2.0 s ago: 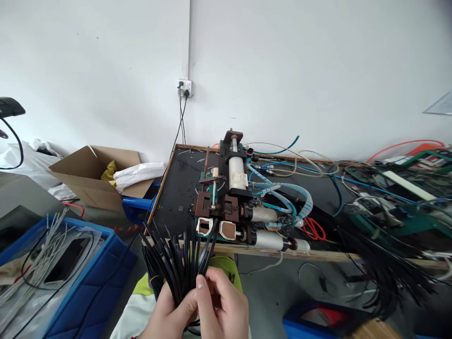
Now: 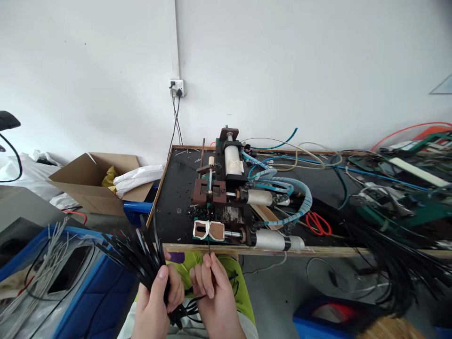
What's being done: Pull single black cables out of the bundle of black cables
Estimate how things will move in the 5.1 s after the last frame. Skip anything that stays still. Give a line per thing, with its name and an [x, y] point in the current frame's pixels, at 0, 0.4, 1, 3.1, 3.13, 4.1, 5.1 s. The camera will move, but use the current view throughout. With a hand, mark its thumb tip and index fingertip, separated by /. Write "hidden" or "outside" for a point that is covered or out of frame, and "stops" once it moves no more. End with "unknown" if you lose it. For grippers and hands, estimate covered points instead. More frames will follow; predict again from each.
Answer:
bundle of black cables: [147, 264] [149, 267] [157, 279] [153, 257] [149, 257] [144, 261] [149, 256]
single black cable: hidden [174, 254] [210, 287] [208, 260] [211, 257] [181, 274] [213, 248]
left hand: [167, 261]/[173, 278] [174, 268]/[175, 284] [185, 283]/[191, 299] [179, 256]/[180, 248] [174, 254]/[178, 245] [182, 254]/[176, 249] [163, 255]/[176, 235]

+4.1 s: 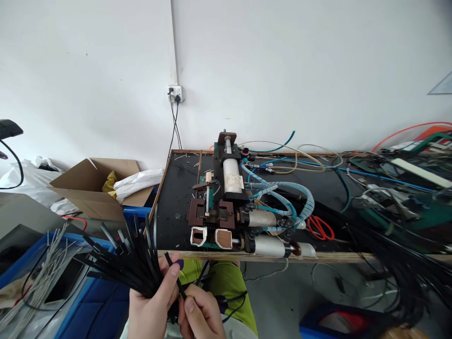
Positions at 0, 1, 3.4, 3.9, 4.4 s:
bundle of black cables: [140, 269] [144, 264] [171, 297] [140, 278] [145, 276]
single black cable: [178, 282] [211, 255] hidden hidden hidden
single black cable: hidden hidden [218, 272] [233, 276] [201, 285]
left hand: [178, 262]/[173, 256] [158, 264]/[172, 242] [198, 306]/[194, 309] [169, 275]/[182, 281] [172, 269]/[171, 250]
right hand: [186, 298]/[179, 329] [215, 263]/[212, 278] [240, 305]/[233, 306] [223, 296]/[217, 294] [209, 297]/[200, 324]

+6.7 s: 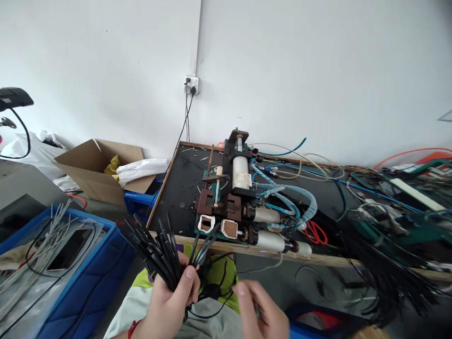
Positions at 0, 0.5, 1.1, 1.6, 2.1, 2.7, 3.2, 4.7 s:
bundle of black cables: [165, 262] [151, 252] [149, 243] [150, 242] [147, 241] [152, 249] [170, 262] [161, 243]
single black cable: [206, 249] [236, 262] [222, 244] [215, 237] [214, 238] [214, 241] hidden hidden
single black cable: hidden hidden [172, 225] [172, 224] [174, 224] [185, 229] [217, 254] [215, 237]
left hand: [193, 262]/[191, 269] [179, 250]/[183, 259] [179, 237]/[178, 236] [181, 237]/[177, 245] [175, 236]/[175, 239] [180, 243]/[172, 257] [200, 270]/[194, 279] [182, 240]/[186, 244]

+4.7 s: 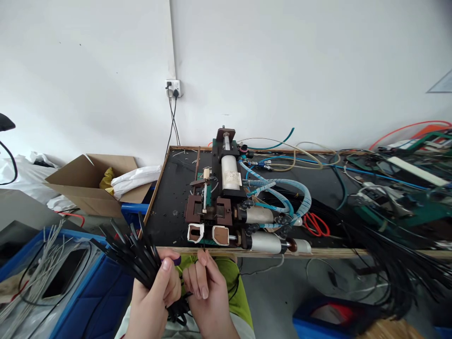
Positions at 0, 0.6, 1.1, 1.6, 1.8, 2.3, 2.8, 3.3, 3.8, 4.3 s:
bundle of black cables: [143, 262] [140, 258] [141, 265] [154, 278] [159, 280] [145, 275] [125, 272] [142, 262] [134, 264] [139, 260]
single black cable: hidden hidden [167, 247] [192, 264] [199, 272] [188, 288] [208, 252] [190, 257] [206, 254] [208, 252]
left hand: [167, 256]/[174, 258] [159, 257]/[166, 254] [168, 258]/[167, 269] [183, 281]/[184, 284] [188, 287]/[189, 296] [179, 273]/[177, 276] [155, 258]/[159, 260] [173, 257]/[174, 247] [164, 256]/[165, 233] [164, 253]/[171, 239]
right hand: [205, 251]/[202, 267] [205, 250]/[202, 263] [201, 261]/[189, 283] [208, 290]/[204, 285] [195, 280]/[188, 289] [187, 294]/[182, 306] [206, 260]/[202, 275] [194, 269]/[186, 293] [209, 266]/[201, 286] [212, 258]/[208, 272]

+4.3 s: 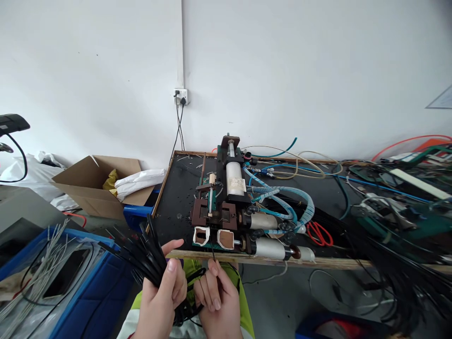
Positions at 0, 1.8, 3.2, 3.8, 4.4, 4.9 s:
bundle of black cables: [148, 260] [174, 282] [144, 267] [143, 260] [141, 260] [149, 267]
single black cable: hidden [203, 261] [193, 281] [211, 253] [209, 253] [215, 264]
single black cable: hidden hidden [159, 242] [162, 236] [163, 235] [173, 244]
left hand: [173, 254]/[178, 241] [197, 287]/[199, 307] [178, 257]/[174, 260] [167, 253]/[172, 249] [168, 253]/[172, 260] [172, 264]/[177, 282]
right hand: [218, 261]/[213, 275] [218, 288]/[214, 297] [200, 290]/[192, 321] [212, 262]/[211, 275] [211, 263]/[210, 276] [218, 279]/[204, 296]

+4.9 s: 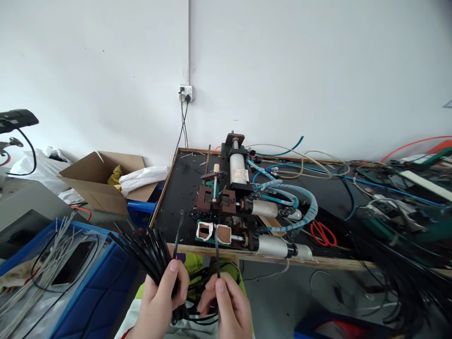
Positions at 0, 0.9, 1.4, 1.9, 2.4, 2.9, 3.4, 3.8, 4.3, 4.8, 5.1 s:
bundle of black cables: [154, 258] [153, 262] [150, 255] [157, 253] [156, 253] [155, 255] [168, 268] [156, 264] [153, 253] [149, 250] [151, 248]
single black cable: [177, 237] [223, 261] [213, 262] [215, 246] [214, 246] [212, 245] hidden hidden hidden hidden hidden
single black cable: hidden hidden hidden hidden hidden hidden [194, 260] [232, 263] [198, 277] [211, 249] [215, 248]
left hand: [176, 256]/[180, 273] [177, 260]/[188, 285] [179, 253]/[181, 241] [183, 251]/[186, 252] [179, 250]/[184, 249] [181, 252]/[178, 280] [196, 271]/[192, 290] [184, 261]/[191, 288] [182, 250]/[183, 245] [175, 244]/[180, 250] [179, 243]/[182, 250]
right hand: [220, 272]/[207, 288] [219, 275]/[208, 280] [213, 277]/[203, 304] [217, 252]/[212, 266] [216, 250]/[211, 264] [213, 252]/[203, 271] [236, 291]/[238, 323] [224, 271]/[214, 272] [201, 281]/[190, 315] [214, 250]/[209, 267] [217, 250]/[212, 267]

